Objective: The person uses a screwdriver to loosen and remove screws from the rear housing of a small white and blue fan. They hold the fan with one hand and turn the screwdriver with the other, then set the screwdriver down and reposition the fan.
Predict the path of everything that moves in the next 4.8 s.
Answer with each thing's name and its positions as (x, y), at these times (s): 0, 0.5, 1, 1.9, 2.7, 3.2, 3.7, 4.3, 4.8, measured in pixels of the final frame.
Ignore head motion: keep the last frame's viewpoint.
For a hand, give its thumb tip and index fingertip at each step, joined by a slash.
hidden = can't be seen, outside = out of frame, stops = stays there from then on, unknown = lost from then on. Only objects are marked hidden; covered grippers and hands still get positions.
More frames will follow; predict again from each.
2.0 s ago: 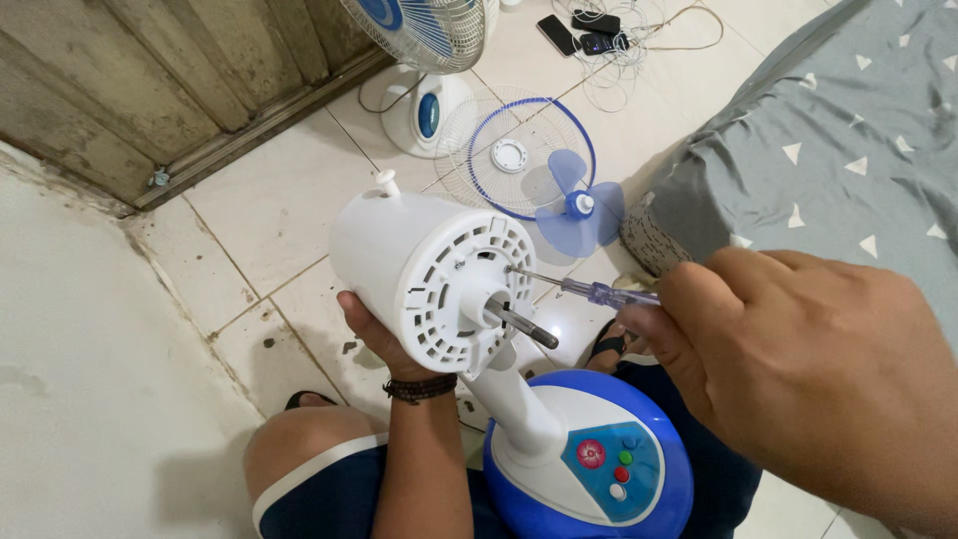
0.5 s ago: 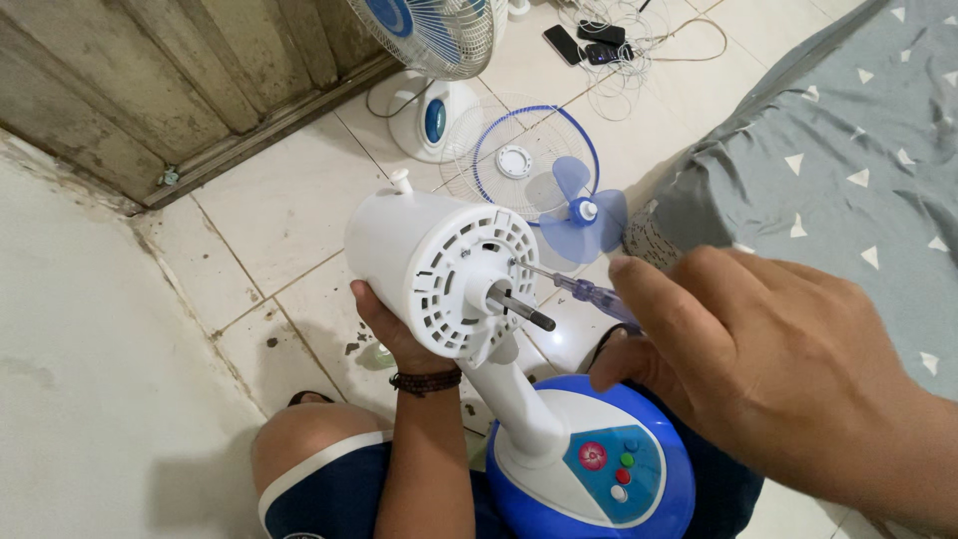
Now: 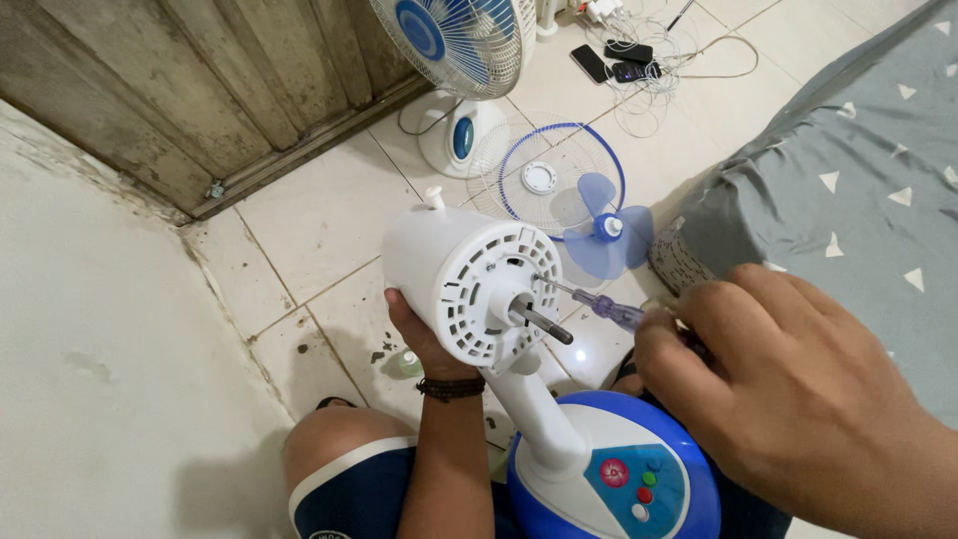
white and blue fan body without blades: (486, 311) (481, 303) (479, 300) (476, 311) (464, 307) (467, 312) (471, 309) (473, 326) (494, 330)
screwdriver with clear purple handle: (611, 310) (605, 301) (593, 297) (585, 290) (649, 294) (572, 301) (542, 307) (663, 183) (599, 303)
small metal screw: (537, 277) (529, 275) (534, 290) (543, 286) hidden hidden hidden (599, 202) hidden
left hand: (386, 294)/(436, 241) (389, 289)/(435, 241) (396, 291)/(444, 244) (391, 298)/(447, 242) (387, 297)/(438, 251) (386, 296)/(445, 250) (391, 296)/(448, 249) (390, 304)/(440, 258) (420, 298)/(472, 263)
right hand: (664, 389)/(661, 343) (640, 348)/(674, 315) (614, 336)/(601, 286) (602, 330)/(618, 287) (620, 283)/(624, 269) (545, 289)/(542, 277) (562, 288)/(542, 273) (609, 200)/(609, 196) (594, 325)/(595, 324)

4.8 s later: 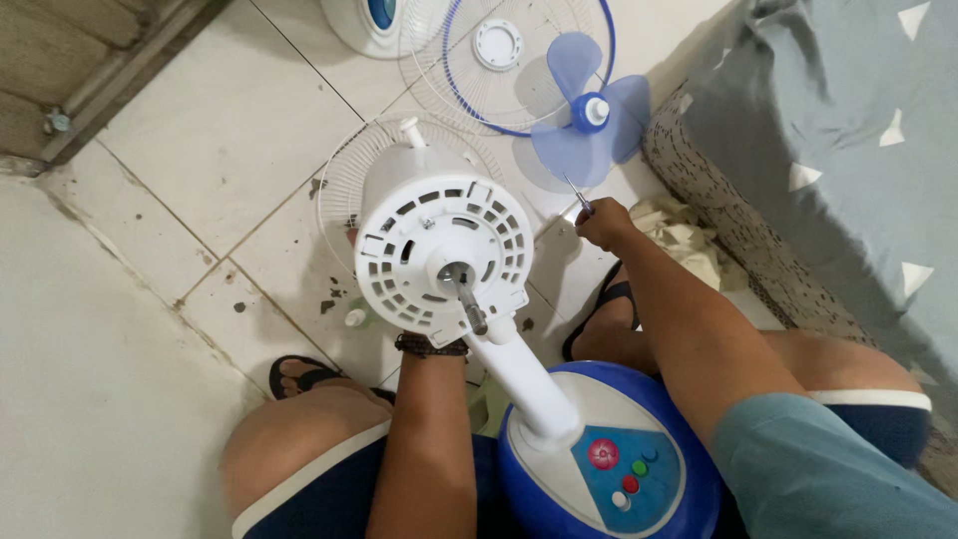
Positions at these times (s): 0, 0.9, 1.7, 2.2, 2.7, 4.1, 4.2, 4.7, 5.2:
white and blue fan body without blades: (443, 277) (414, 269) (440, 284) (432, 292) (438, 286) (434, 291) (427, 292) (447, 288) (437, 293)
screwdriver with clear purple handle: (584, 204) (654, 210) (560, 323) (578, 373) (562, 361) (642, 329) (628, 328) (623, 348) (569, 469)
small metal screw: (425, 225) (425, 225) (425, 225) (452, 250) (461, 251) (510, 243) (508, 240) (515, 249) (471, 287)
left hand: (342, 248)/(407, 192) (340, 246)/(408, 195) (299, 277)/(377, 194) (305, 296)/(361, 208) (313, 290)/(366, 210) (312, 297)/(380, 219) (312, 309)/(372, 219) (322, 297)/(387, 209) (315, 295)/(378, 210)
right hand: (577, 230)/(579, 229) (632, 211)/(635, 215) (583, 348)/(579, 284) (607, 420)/(612, 352) (602, 399)/(661, 406) (676, 315)/(706, 381) (677, 308)/(710, 398) (654, 434)/(762, 416) (531, 534)/(602, 411)

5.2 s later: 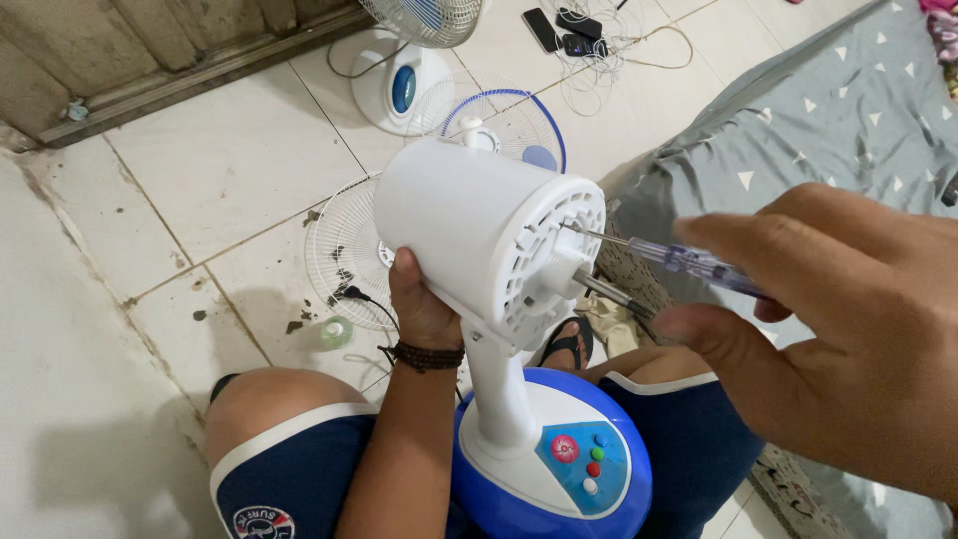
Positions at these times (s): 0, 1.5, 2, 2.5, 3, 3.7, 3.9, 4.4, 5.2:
screwdriver with clear purple handle: (681, 259) (671, 250) (681, 251) (657, 251) (681, 248) (673, 238) (648, 243) (667, 240) (648, 221)
small metal screw: (566, 225) (565, 226) (562, 226) (555, 223) (551, 222) (548, 222) (549, 223) (550, 224) (537, 221)
left hand: (401, 253)/(450, 206) (389, 253)/(436, 205) (388, 249)/(436, 204) (384, 247)/(437, 200) (384, 246)/(436, 203) (382, 244)/(433, 201) (384, 245)/(436, 204) (385, 246)/(434, 203) (381, 244)/(427, 201)
right hand: (661, 299)/(695, 231) (704, 288)/(727, 260) (714, 294)/(750, 253) (692, 280)/(746, 281) (667, 278)/(700, 220) (691, 261)/(707, 233) (693, 251)/(731, 264) (686, 265)/(718, 229) (700, 245)/(683, 207)

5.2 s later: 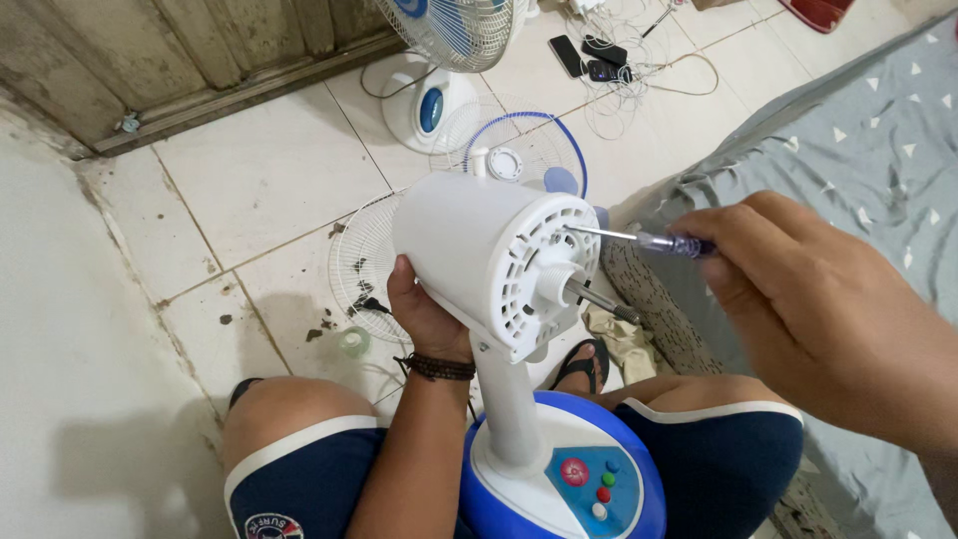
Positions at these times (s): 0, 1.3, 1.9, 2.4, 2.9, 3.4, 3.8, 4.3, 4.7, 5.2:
white and blue fan body without blades: (498, 284) (495, 287) (494, 287) (494, 286) (496, 286) (489, 285) (486, 285) (488, 283) (488, 280) (481, 304)
screwdriver with clear purple handle: (659, 243) (678, 283) (652, 267) (668, 259) (707, 244) (592, 231) (620, 194) (603, 195) (625, 176) (663, 189)
left hand: (399, 259)/(445, 218) (398, 261)/(446, 220) (398, 260)/(446, 219) (397, 259)/(447, 218) (397, 260)/(449, 218) (394, 261)/(444, 219) (395, 262)/(442, 217) (398, 259)/(443, 218) (396, 259)/(439, 217) (378, 274)/(421, 232)
right hand: (710, 267)/(693, 230) (669, 303)/(710, 254) (696, 298)/(706, 270) (697, 294)/(721, 261) (735, 244)/(751, 222) (560, 247)/(577, 260) (559, 243)/(566, 255) (554, 237)/(564, 244) (581, 228)/(589, 235) (627, 218)/(652, 229)

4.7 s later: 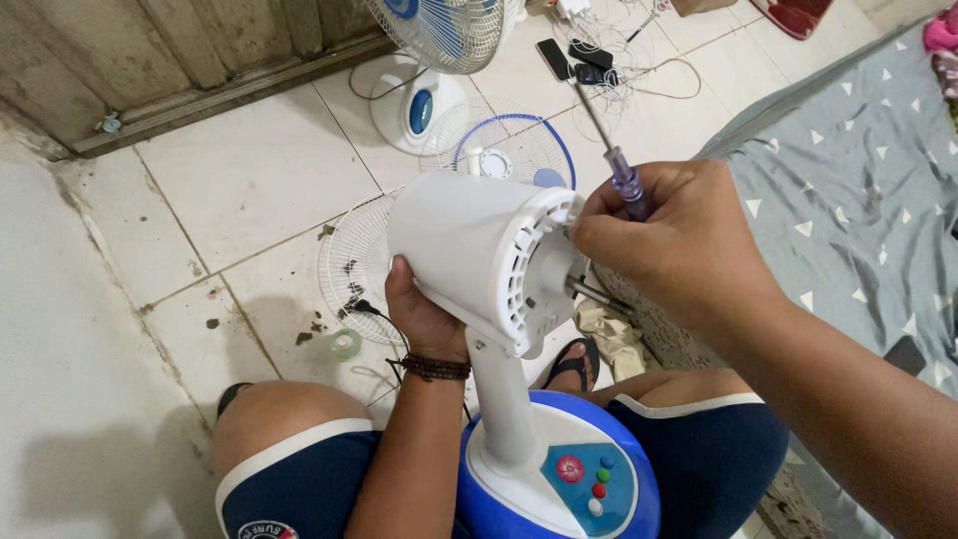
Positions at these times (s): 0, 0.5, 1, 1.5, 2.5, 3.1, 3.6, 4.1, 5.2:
white and blue fan body without blades: (486, 279) (479, 303) (466, 301) (448, 319) (480, 316) (538, 348) (651, 439) (620, 443) (553, 410)
screwdriver with clear purple handle: (623, 175) (656, 188) (558, 289) (561, 314) hidden hidden hidden hidden (656, 279)
left hand: (395, 259)/(437, 217) (377, 274)/(419, 232) (370, 274)/(424, 234) (358, 285)/(404, 254) (372, 281)/(423, 246) (386, 361)/(460, 278) (556, 470)/(600, 308) (530, 399)/(584, 317) (471, 368)/(518, 339)
right hand: (580, 226)/(588, 233) (621, 216)/(646, 227) (550, 306)/(555, 311) (545, 324)/(547, 331) (491, 391)/(473, 397) (539, 391)/(526, 413) (681, 463)/(643, 469) (667, 484)/(643, 460) (670, 289)/(678, 272)

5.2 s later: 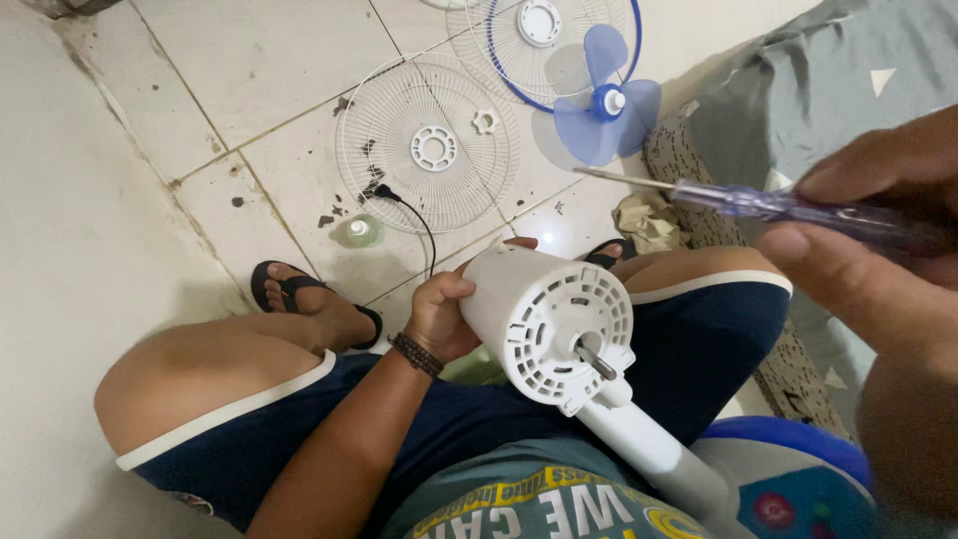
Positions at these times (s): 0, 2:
white and blue fan body without blades: (561, 341) (584, 342)
left hand: (466, 286)/(535, 245) (582, 404)/(565, 269)

